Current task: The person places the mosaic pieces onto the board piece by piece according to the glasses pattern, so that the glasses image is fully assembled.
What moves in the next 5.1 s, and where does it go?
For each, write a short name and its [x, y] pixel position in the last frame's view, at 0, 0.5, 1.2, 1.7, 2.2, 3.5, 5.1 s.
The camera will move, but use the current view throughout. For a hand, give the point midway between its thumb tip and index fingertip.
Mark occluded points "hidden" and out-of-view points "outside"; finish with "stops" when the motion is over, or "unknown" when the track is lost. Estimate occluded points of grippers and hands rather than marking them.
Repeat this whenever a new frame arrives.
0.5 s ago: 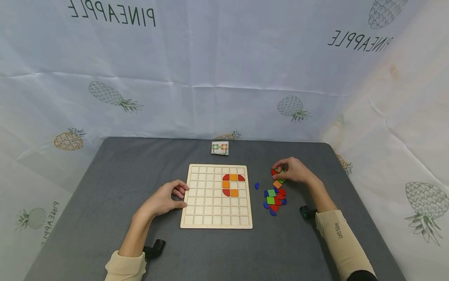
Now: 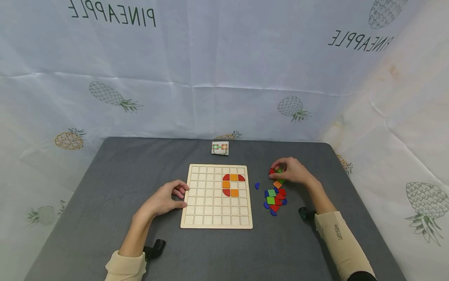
red quarter-circle tile: [272, 172] [261, 175] [250, 180] [248, 179] [249, 179] [243, 192] [242, 193]
right hand: [272, 175] [261, 178] [249, 184] [247, 183] [245, 184] [243, 191] [276, 185]

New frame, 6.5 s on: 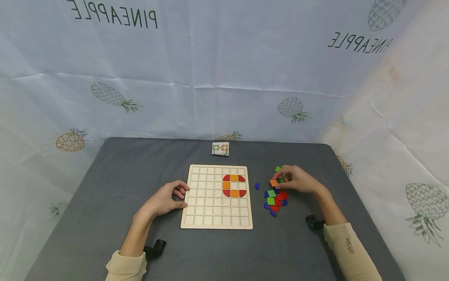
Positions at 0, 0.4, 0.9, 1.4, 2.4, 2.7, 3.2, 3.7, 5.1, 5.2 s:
orange square tile: [274, 183] [261, 181] [246, 182] [242, 186] stops
blue semicircle tile: [276, 191] hidden hidden hidden hidden hidden hidden [276, 191] [271, 185] [268, 186]
right hand: [276, 186] [262, 185] [247, 186] [243, 189] [243, 188] [247, 185] [259, 184] [272, 190] stops

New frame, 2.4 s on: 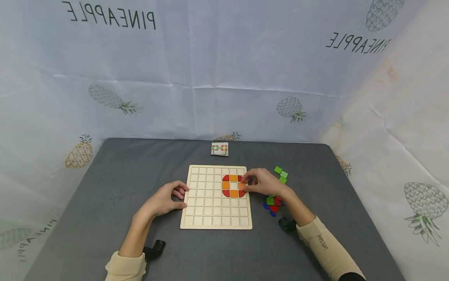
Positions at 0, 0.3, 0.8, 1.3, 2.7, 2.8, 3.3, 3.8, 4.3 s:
blue semicircle tile: hidden hidden hidden [275, 191] [270, 185] [267, 186] [255, 192] [246, 198] [241, 202]
right hand: [242, 189] [246, 185] [259, 185] [272, 191] [272, 189] [270, 189] [255, 194] [246, 200] [239, 202]

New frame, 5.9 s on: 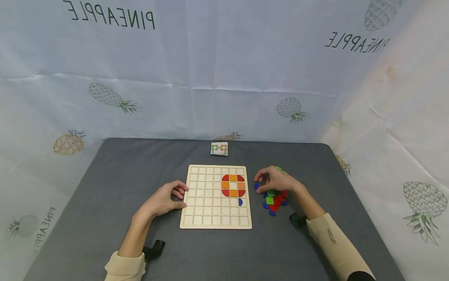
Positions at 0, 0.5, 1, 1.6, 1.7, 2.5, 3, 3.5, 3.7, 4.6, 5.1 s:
blue semicircle tile: [256, 187] [256, 186] [256, 186] [252, 189] [252, 189] [245, 205] [243, 211] stops
right hand: [257, 190] [258, 189] [258, 189] [253, 191] [252, 191] [245, 209] [243, 213] stops

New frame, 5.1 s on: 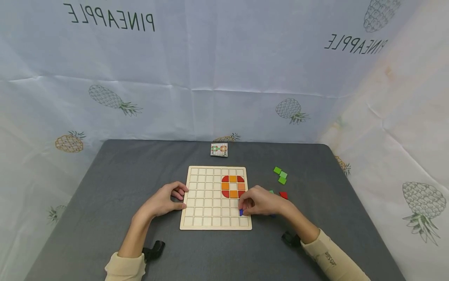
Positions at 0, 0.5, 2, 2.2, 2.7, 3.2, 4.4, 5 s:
blue semicircle tile: hidden hidden [264, 192] [264, 192] [262, 191] [252, 193] [239, 216] [236, 220]
right hand: [241, 215] [250, 204] [265, 197] [265, 197] [262, 196] [252, 198] [238, 223] [238, 223]

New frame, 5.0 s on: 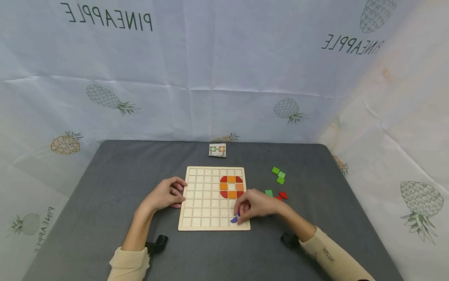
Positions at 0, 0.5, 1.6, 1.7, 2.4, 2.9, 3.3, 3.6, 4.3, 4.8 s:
green square tile: [281, 180] [281, 180] [281, 180] [281, 180] [281, 180] [281, 180] [281, 180] [281, 180] [279, 182] [265, 179]
right hand: [236, 223] [235, 224] [236, 225] [238, 222] [262, 193] [278, 185] [282, 184] [282, 184] [281, 185] [267, 183]

